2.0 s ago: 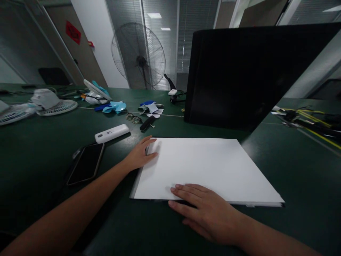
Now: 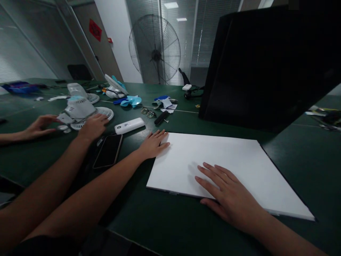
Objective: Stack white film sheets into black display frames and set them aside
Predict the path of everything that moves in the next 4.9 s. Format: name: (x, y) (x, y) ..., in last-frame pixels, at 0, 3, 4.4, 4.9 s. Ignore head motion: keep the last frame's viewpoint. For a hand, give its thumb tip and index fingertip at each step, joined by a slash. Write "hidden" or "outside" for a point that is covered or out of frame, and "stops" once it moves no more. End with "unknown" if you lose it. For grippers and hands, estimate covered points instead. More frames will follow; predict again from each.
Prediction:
black display frame: (221, 169) outside hidden hidden
left hand: (170, 144)/(168, 134) (174, 150)/(177, 144) (170, 149)/(176, 145) (173, 149)/(177, 144)
right hand: (205, 197)/(196, 179) outside unknown

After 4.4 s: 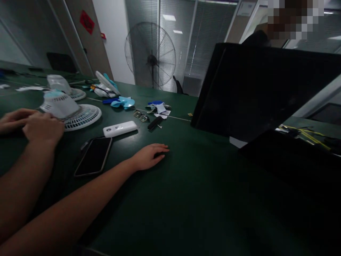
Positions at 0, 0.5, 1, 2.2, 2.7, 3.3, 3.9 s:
black display frame: hidden hidden (221, 230) (208, 178) stops
glossy translucent film sheet: hidden hidden (320, 200) (280, 195) (215, 181) (199, 175) (199, 175)
opaque white film sheet: hidden hidden outside outside outside (335, 177) outside
left hand: (163, 156)/(169, 151) (166, 155)/(170, 150) (158, 137)/(159, 140) (174, 166)/(171, 145) (168, 154)/(167, 135) (166, 159)/(163, 150) (167, 163)/(168, 148)

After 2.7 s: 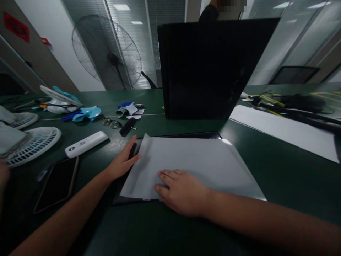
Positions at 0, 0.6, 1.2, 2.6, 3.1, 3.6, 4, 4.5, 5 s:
glossy translucent film sheet: (189, 166) (180, 164) (180, 164) hidden hidden hidden hidden hidden hidden
opaque white film sheet: (285, 131) (283, 129) (304, 154) (181, 164) stops
translucent white film sheet: hidden hidden hidden hidden (311, 163) (306, 165) (218, 153) (193, 161) (188, 163)
left hand: (141, 155)/(137, 136) (142, 160)/(140, 152) (144, 163)/(144, 148) (142, 158)/(145, 148) (142, 159)/(145, 148) (142, 159)/(146, 148) (141, 155)/(142, 146) (136, 155)/(139, 143) (145, 160)/(138, 141)
right hand: (161, 200)/(155, 186) (252, 130)/(262, 127) (254, 143)/(261, 140) unknown

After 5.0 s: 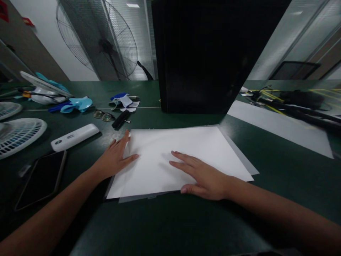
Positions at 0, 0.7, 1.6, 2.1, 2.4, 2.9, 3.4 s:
translucent white film sheet: (182, 159) (174, 157) (173, 160) (173, 160) (173, 160) (173, 160) hidden
translucent white film sheet: (282, 126) (282, 126) (299, 144) (296, 150) (297, 150) (183, 150) (173, 157)
left hand: (139, 155)/(131, 135) (132, 152)/(135, 139) (136, 155)/(137, 143) (136, 156)/(137, 143) (136, 155)/(138, 143) (130, 153)/(130, 135) (132, 151)/(134, 142)
right hand: (179, 193)/(169, 162) (213, 140)/(219, 140) (248, 131)/(261, 132) (241, 132)/(249, 131) (239, 135)/(247, 136) (182, 179)/(174, 171) (180, 200)/(165, 184)

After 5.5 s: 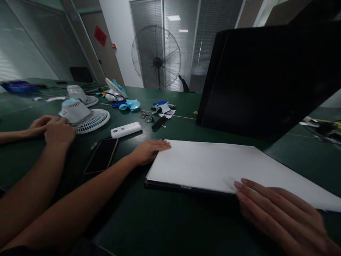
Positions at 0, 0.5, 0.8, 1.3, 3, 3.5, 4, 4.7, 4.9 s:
black display frame: (226, 171) (239, 172) (298, 198) outside hidden hidden hidden hidden hidden
translucent white film sheet: (226, 167) (239, 168) hidden hidden hidden hidden hidden hidden hidden
black display frame: hidden hidden hidden hidden hidden hidden (259, 223) (219, 177) (214, 178)
left hand: (164, 156)/(172, 150) (166, 154)/(174, 146) (166, 153)/(170, 142) (169, 154)/(170, 144) (163, 154)/(170, 147) (163, 154)/(169, 147) (167, 148)/(171, 144) (165, 150)/(167, 144) (166, 149)/(166, 140)
right hand: (253, 211)/(239, 202) (275, 203)/(267, 199) unknown

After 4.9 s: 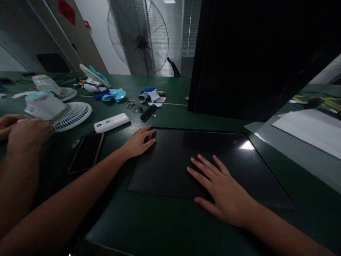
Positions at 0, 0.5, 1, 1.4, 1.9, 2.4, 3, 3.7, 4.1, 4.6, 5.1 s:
glossy translucent film sheet: (301, 151) (304, 157) (303, 163) (264, 164) (209, 164) (198, 161) (194, 158) (194, 158) (194, 158) hidden hidden
translucent white film sheet: hidden hidden hidden hidden hidden (340, 144) outside outside (265, 170) (196, 159) (195, 160)
left hand: (155, 139)/(155, 130) (156, 144)/(154, 131) (160, 147)/(152, 131) (161, 142)/(154, 129) (158, 145)/(160, 131) (162, 152)/(156, 137) (161, 148)/(157, 134) (160, 146)/(157, 133) (156, 138)/(156, 132) (158, 147)/(159, 134) (159, 148)/(159, 135)
right hand: (195, 199)/(187, 170) (261, 140)/(270, 132) (268, 142)/(278, 139) (253, 153)/(256, 150) (183, 185)/(181, 160) (302, 145)/(321, 149) (293, 146)/(305, 145) (316, 155)/(318, 159) (227, 179)/(219, 175) (255, 145)/(255, 131) (296, 146)/(313, 151)

